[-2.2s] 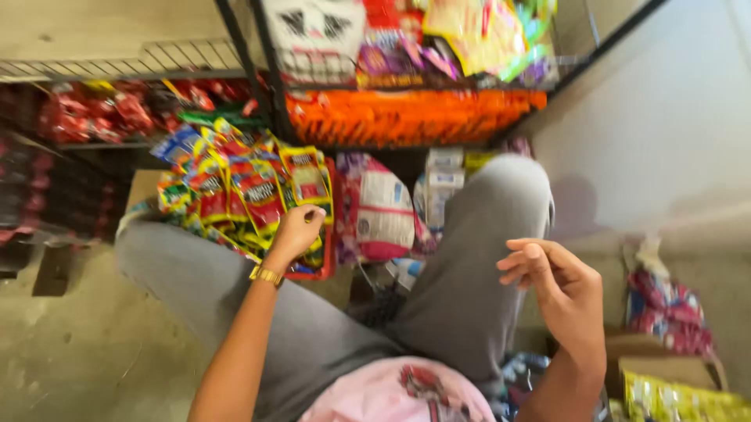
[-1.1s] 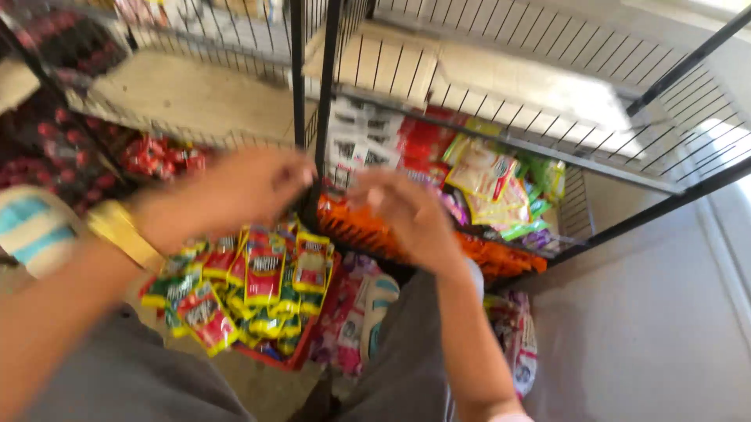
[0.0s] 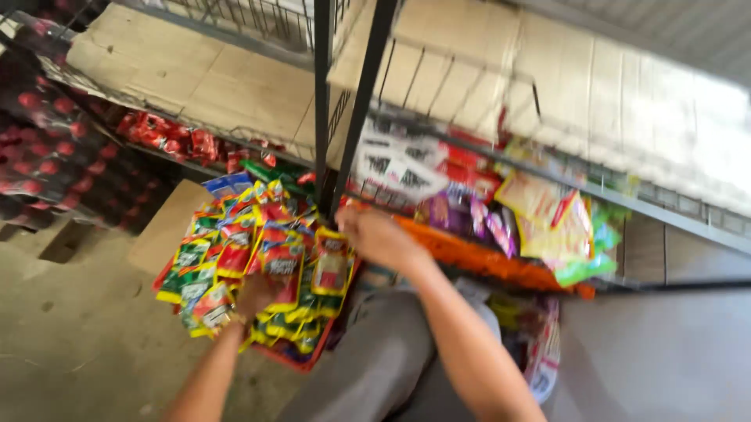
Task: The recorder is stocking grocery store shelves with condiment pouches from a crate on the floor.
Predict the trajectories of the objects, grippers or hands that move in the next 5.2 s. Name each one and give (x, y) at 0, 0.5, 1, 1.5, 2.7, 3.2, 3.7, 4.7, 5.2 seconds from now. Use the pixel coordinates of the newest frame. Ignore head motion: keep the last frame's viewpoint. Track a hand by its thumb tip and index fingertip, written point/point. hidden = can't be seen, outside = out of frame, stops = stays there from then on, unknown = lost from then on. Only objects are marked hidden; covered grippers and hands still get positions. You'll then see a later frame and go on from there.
red Datu Puti pouch: (282, 273) (279, 244) (317, 192) (408, 166) outside outside outside outside outside
left hand: (281, 283)/(276, 281) (284, 268)/(274, 259) (316, 196)/(317, 189) (396, 207)/(390, 175) outside outside outside outside outside
right hand: (346, 227)/(344, 226) (327, 231)/(330, 228) (338, 221)/(337, 204) (389, 216)/(393, 187) outside outside outside outside outside

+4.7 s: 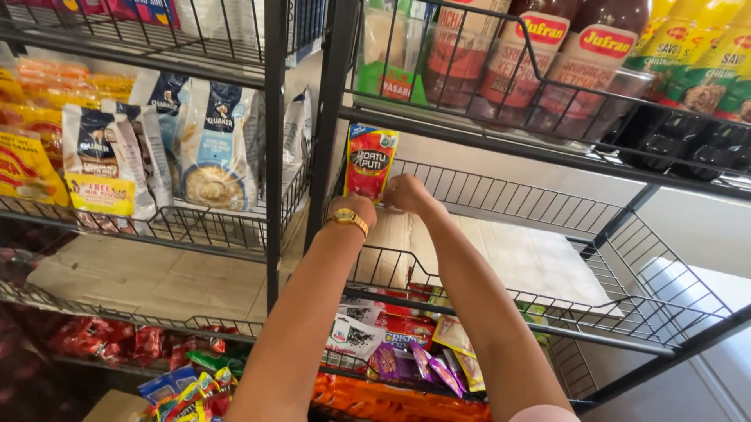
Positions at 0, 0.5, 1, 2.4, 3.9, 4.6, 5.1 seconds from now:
red Datu Puti pouch: (370, 164) (368, 162) hidden hidden (334, 205) stops
left hand: (362, 213)/(355, 204) (365, 207)/(362, 207) (414, 250)/(408, 240) outside outside outside outside
right hand: (383, 196)/(385, 196) (385, 195)/(382, 196) (441, 238)/(430, 234) outside outside outside outside

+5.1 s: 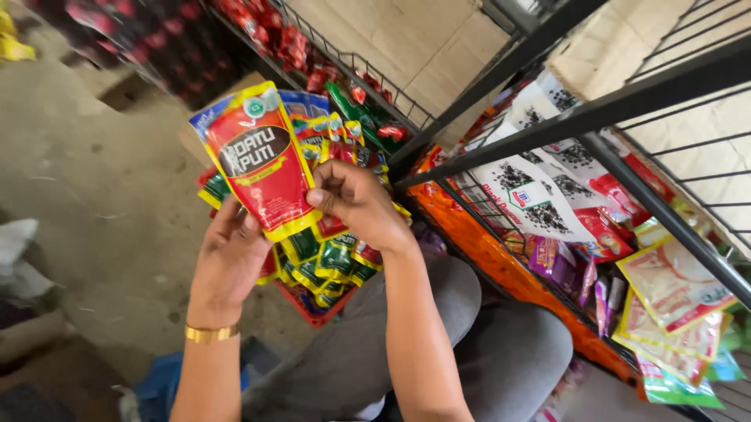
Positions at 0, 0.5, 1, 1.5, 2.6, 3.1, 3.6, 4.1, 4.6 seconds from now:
red Datu Puti pouch: (261, 162) (286, 174) (307, 200) (440, 226) outside outside outside outside outside
left hand: (253, 219)/(256, 178) (264, 213)/(258, 179) (292, 240)/(279, 187) (385, 234)/(387, 197) outside outside outside outside outside
right hand: (310, 197)/(315, 194) (339, 176)/(325, 167) (310, 211)/(298, 169) (441, 259)/(454, 208) outside outside outside outside outside

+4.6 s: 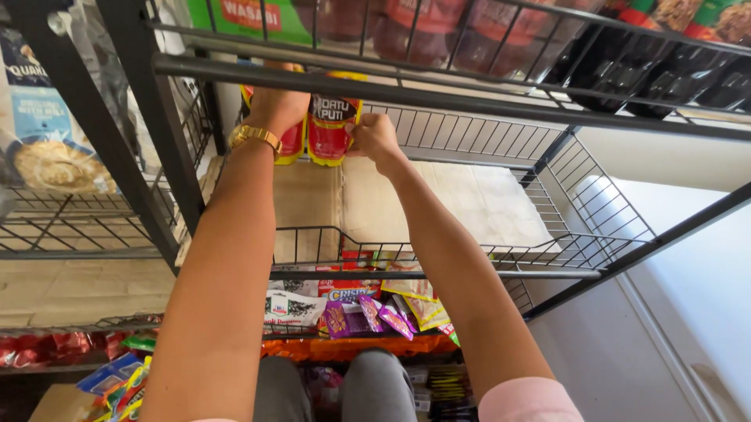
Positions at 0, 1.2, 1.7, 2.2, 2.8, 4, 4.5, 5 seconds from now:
left hand: (307, 73)/(298, 71) (290, 67)/(286, 63) (291, 65)/(286, 59) (284, 58)/(279, 61) (318, 110)/(314, 102) outside outside outside
right hand: (347, 124)/(347, 134) (334, 138)/(336, 127) (333, 136)/(338, 125) (335, 140)/(341, 135) (330, 132)/(329, 119) outside outside outside

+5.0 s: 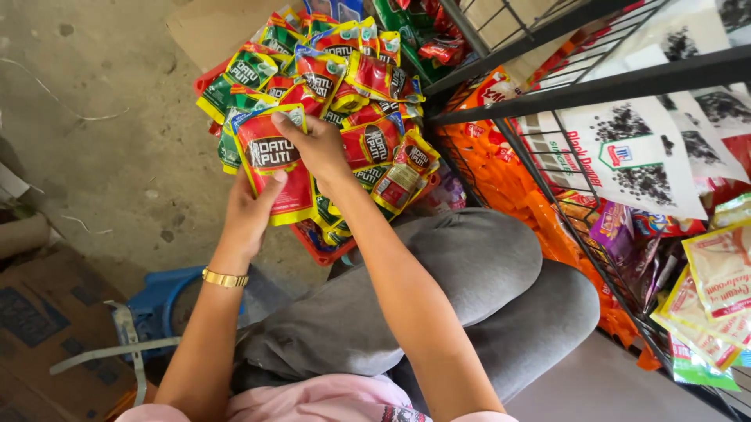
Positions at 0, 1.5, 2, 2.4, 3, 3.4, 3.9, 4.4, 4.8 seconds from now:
red Datu Puti pouch: (275, 162) (315, 176) outside outside outside outside outside outside outside
left hand: (279, 174)/(272, 154) (282, 175)/(281, 152) outside outside outside outside outside outside outside
right hand: (273, 118)/(270, 127) (336, 201)/(323, 178) outside outside outside outside outside outside outside

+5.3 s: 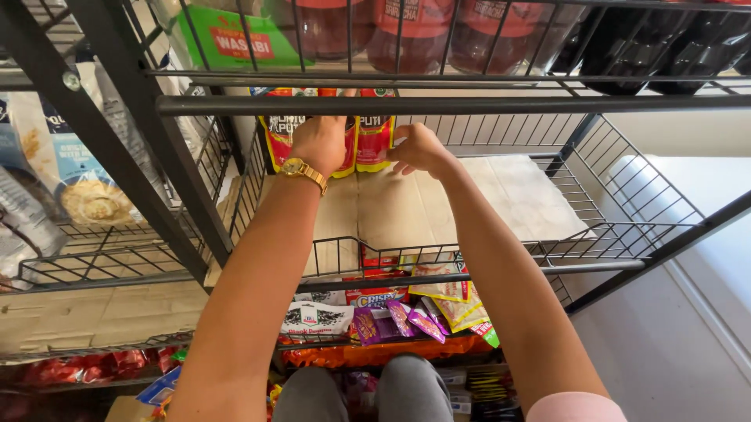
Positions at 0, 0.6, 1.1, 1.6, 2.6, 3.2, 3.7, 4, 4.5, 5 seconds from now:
red Datu Puti pouch: (374, 129) (378, 132) (377, 132) (378, 130) (379, 130) (380, 127) (383, 129) (381, 128) (381, 158) (381, 158)
left hand: (334, 138)/(349, 82) (344, 134)/(364, 104) (346, 140)/(364, 113) (349, 136)/(365, 113) (340, 137)/(346, 118) (333, 155)/(333, 154) (336, 155)/(336, 153) (335, 157)/(332, 155) (351, 166)/(347, 154) (208, 406)/(190, 399)
right hand: (383, 155)/(388, 149) (384, 159)/(390, 156) (375, 140)/(379, 132) (394, 128)/(388, 136) (387, 154)/(384, 139) (390, 142)/(398, 140) (397, 141)/(402, 138) (395, 140)/(401, 139) (379, 144)/(384, 129) (192, 383)/(172, 387)

